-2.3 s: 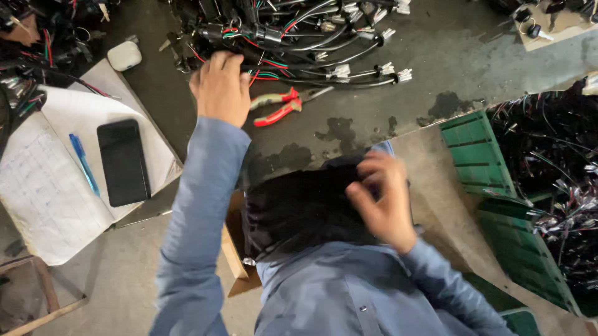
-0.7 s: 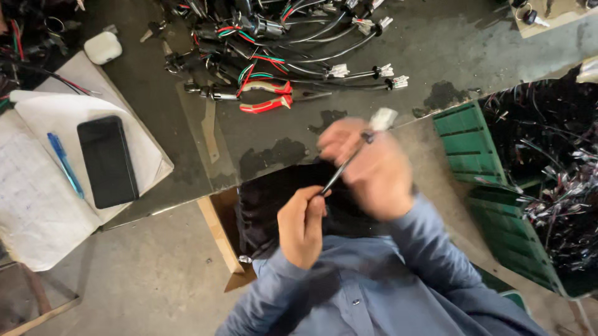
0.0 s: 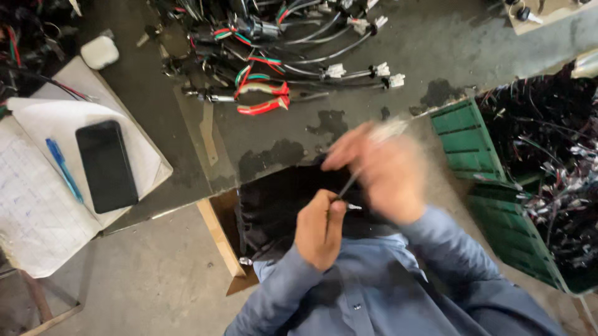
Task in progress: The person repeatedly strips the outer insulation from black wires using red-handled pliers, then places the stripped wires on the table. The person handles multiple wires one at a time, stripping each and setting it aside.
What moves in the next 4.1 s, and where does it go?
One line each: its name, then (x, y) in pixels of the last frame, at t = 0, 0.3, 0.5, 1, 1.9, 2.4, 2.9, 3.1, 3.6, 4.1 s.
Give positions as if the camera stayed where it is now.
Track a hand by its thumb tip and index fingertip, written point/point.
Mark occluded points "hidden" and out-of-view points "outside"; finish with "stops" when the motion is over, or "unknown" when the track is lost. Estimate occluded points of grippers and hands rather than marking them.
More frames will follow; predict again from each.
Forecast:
red-handled pliers: (278, 98) (278, 98) (278, 98) (278, 98) (278, 98) (278, 98) (278, 98) (287, 143) (321, 189) (308, 201)
black wire with switch and white connector: (348, 185) (286, 143) (348, 191) (260, 151) (269, 154) (252, 167) (313, 116) (319, 108) (282, 154) (265, 157)
left hand: (337, 203)/(337, 207) (289, 175)/(302, 189) (302, 185)/(305, 188) (297, 170)/(292, 166) (298, 195)/(288, 171) (309, 217)/(313, 200) (288, 115)/(267, 73) (288, 155)/(276, 142) (328, 196)/(324, 183) (313, 207)/(302, 200)
right hand: (368, 150)/(340, 164) (311, 231)/(303, 213) (314, 209)/(314, 191) (316, 200)/(312, 186) (310, 195)/(310, 179) (319, 213)/(325, 208) (334, 170)/(334, 146) (341, 165)/(341, 150) (331, 195)/(321, 175) (316, 191)/(312, 177)

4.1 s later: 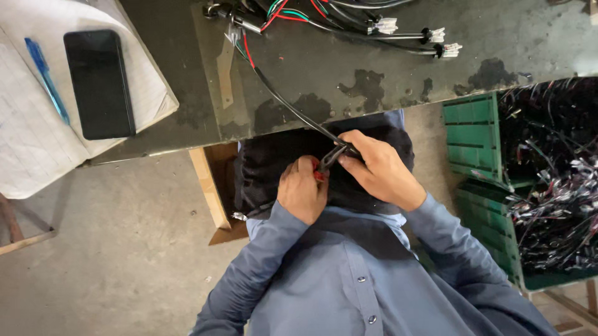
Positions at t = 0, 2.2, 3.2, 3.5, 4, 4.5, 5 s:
red-handled pliers: (323, 167) hidden (313, 55) stops
black wire with switch and white connector: hidden hidden (377, 157) (297, 113) (278, 113) (291, 106) (287, 115)
left hand: (327, 175)/(317, 165) outside (359, 176)/(358, 173) (291, 146)/(314, 159) (288, 148)/(301, 161) (325, 156)/(318, 133) (323, 167)/(314, 147)
right hand: (342, 161)/(341, 144) (351, 140)/(358, 96) (386, 140)/(365, 145) (327, 209)/(313, 179) (330, 190)/(323, 177) (335, 178)/(337, 154) (332, 179)/(332, 152)

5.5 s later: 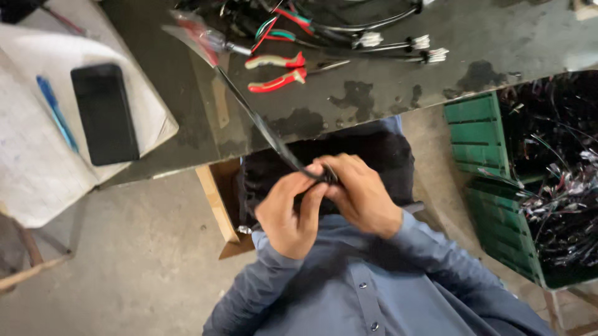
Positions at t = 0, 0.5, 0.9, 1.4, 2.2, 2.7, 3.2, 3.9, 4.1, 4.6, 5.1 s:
red-handled pliers: (295, 69) (295, 69) (295, 69) (295, 69) (326, 179) (321, 184) (319, 175) (327, 177) (319, 181) (316, 96) (312, 81)
black wire with switch and white connector: (269, 135) (270, 153) (279, 150) (328, 100) (312, 125) (300, 123) (292, 114) (276, 176) (291, 128) hidden hidden
left hand: (323, 182)/(312, 162) (331, 191)/(331, 172) (324, 194)/(329, 176) (298, 110)/(272, 72) (328, 192)/(322, 176) (323, 194)/(315, 180) (327, 184)/(313, 176) (334, 168)/(328, 155) (329, 191)/(318, 180) (323, 113)/(311, 86) outside
right hand: (324, 190)/(324, 163) (330, 195)/(333, 180) (335, 193)/(335, 184) (343, 172)/(340, 151) (356, 177)/(345, 154) (340, 177)/(340, 156) (344, 163)/(343, 143) (356, 202)/(352, 177) (325, 176)/(331, 157) (399, 145)/(431, 117) (364, 169)/(375, 151)

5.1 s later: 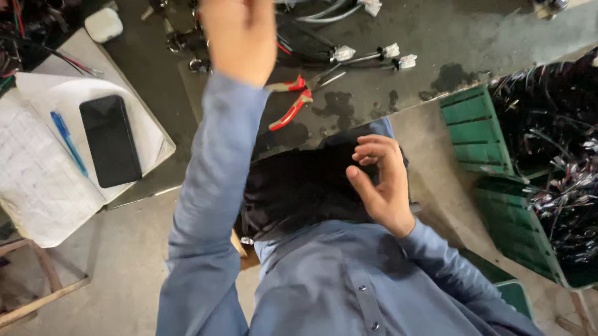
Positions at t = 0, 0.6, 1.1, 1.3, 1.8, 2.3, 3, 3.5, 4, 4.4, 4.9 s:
red-handled pliers: (301, 92) (301, 92) (301, 92) (301, 92) (301, 92) (301, 92) (301, 92) (301, 92) (301, 92) (307, 199) (303, 192)
black wire with switch and white connector: hidden (343, 169) (338, 170) (271, 144) (246, 148) (255, 144) (256, 196) (244, 163) (312, 119) (299, 119) (266, 143)
left hand: outside (324, 191)/(330, 186) (324, 183)/(325, 183) (274, 168)/(294, 175) (284, 171)/(271, 150) (294, 180)/(283, 157) (302, 182)/(297, 171) (302, 192)/(306, 174) (316, 128)/(281, 83) (317, 207)/(309, 198) (311, 202)/(304, 188)
right hand: (347, 173)/(356, 156) (386, 148)/(372, 118) (370, 129)/(357, 135) (314, 206)/(304, 170) (310, 189)/(308, 163) (305, 188)/(305, 164) (313, 187)/(313, 173) (309, 189)/(315, 181) (343, 169)/(337, 155) (336, 177)/(330, 160) (314, 181)/(309, 157)

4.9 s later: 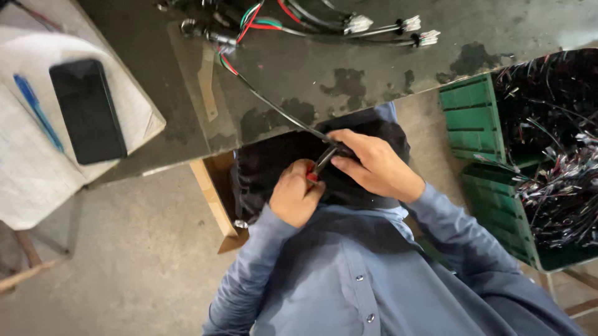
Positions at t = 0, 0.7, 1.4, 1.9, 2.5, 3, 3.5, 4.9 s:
red-handled pliers: (317, 170) (322, 163) (325, 171) (302, 142) (294, 38) stops
black wire with switch and white connector: (285, 114) (277, 115) (277, 159) (541, 28) hidden hidden hidden hidden
black wire with switch and white connector: hidden hidden hidden hidden (285, 37) (339, 141) (368, 163) (259, 118)
left hand: (325, 181)/(318, 165) (332, 172)/(319, 159) (331, 166)/(323, 152) (305, 144)/(298, 132) (299, 62)/(272, 19) (327, 160)/(339, 166) (345, 173)/(355, 176) (319, 153)/(307, 127)
right hand: (335, 161)/(331, 134) (338, 154)/(340, 131) (349, 194)/(357, 173) (457, 77)/(511, 42) (338, 141)/(345, 93) (358, 145)/(343, 124) (405, 140)/(381, 134) (329, 160)/(326, 142)

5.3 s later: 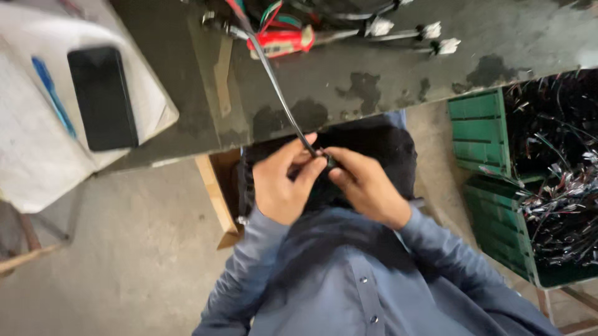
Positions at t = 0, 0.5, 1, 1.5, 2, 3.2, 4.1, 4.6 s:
red-handled pliers: (299, 40) (299, 40) (299, 40) (299, 127) (334, 162) (330, 173) (307, 122) (326, 45)
black wire with switch and white connector: (286, 107) (280, 121) (340, 96) (341, 81) (292, 116) (280, 147) hidden hidden
left hand: (323, 160)/(313, 135) (329, 173)/(335, 157) (313, 93)/(289, 41) (304, 147)/(297, 128) (340, 169)/(334, 157) (336, 174)/(329, 157) (311, 131)/(301, 114) unknown
right hand: (332, 169)/(326, 148) (337, 170)/(344, 163) (359, 156)/(357, 138) (359, 152)/(359, 127) (351, 170)/(339, 145) (347, 192)/(348, 174) (514, 63)/(594, 36) (381, 127)/(400, 97)

